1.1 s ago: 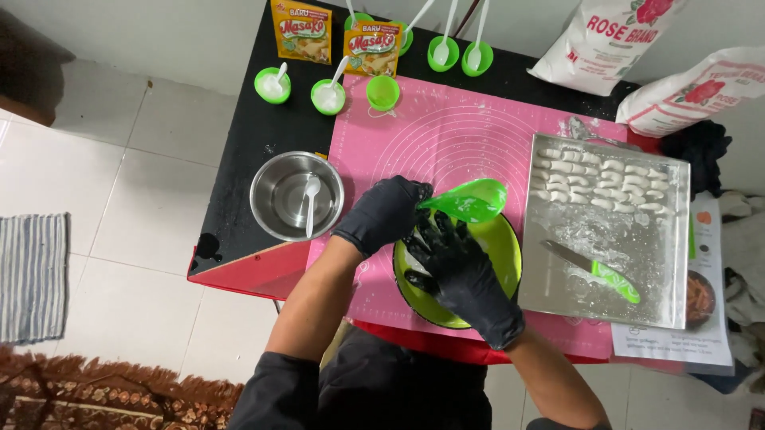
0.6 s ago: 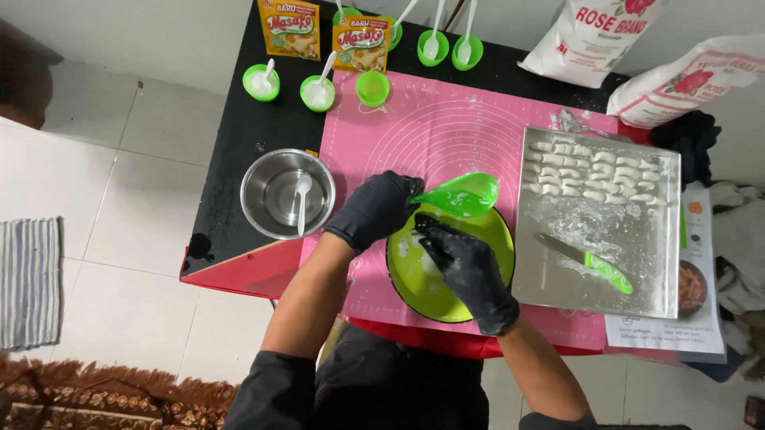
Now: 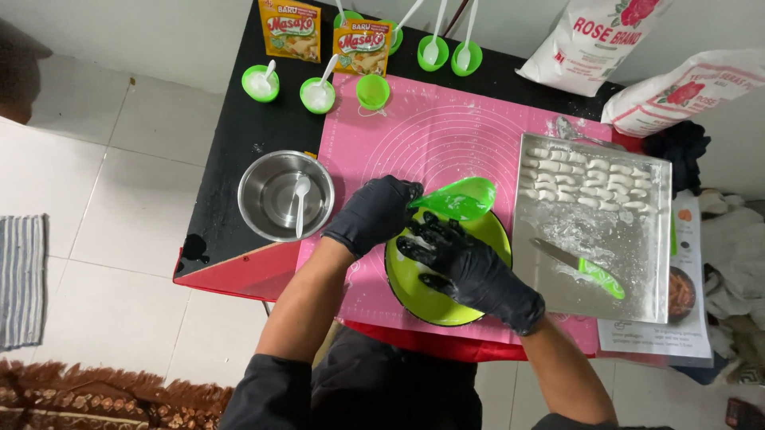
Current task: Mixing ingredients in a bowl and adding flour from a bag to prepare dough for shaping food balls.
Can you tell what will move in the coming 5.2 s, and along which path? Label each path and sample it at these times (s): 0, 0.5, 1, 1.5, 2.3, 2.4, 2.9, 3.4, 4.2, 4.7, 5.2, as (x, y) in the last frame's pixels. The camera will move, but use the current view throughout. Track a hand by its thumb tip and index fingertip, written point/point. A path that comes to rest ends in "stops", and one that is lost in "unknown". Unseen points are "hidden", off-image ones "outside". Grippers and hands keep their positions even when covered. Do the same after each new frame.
green plastic scoop: (460, 198) (459, 196) (449, 171) (447, 142) (452, 158) stops
lime green mixing bowl: (448, 264) (448, 264) (446, 238) (447, 216) (450, 215) (450, 212) (448, 212) (447, 211) (445, 226) stops
white dough lump: (421, 245) (440, 240) (431, 223) (424, 206) (446, 201) (443, 195) hidden hidden (422, 211) (432, 210) (432, 210)
left hand: (413, 206)/(418, 187) (415, 206)/(419, 189) (403, 187)/(409, 172) (402, 165)/(404, 159) (396, 173)/(403, 161) (396, 171)/(402, 160) (394, 174)/(403, 162) (392, 171)/(401, 162) (403, 170)/(403, 168) stops
right hand: (412, 277)/(400, 250) (426, 249)/(430, 220) (426, 263)/(426, 224) (415, 216)/(424, 175) (445, 205)/(444, 184) (451, 201)/(450, 181) (410, 243)/(431, 184) (395, 259)/(409, 186) (431, 235)/(439, 228) (489, 206)/(477, 193) (557, 184)/(523, 146)

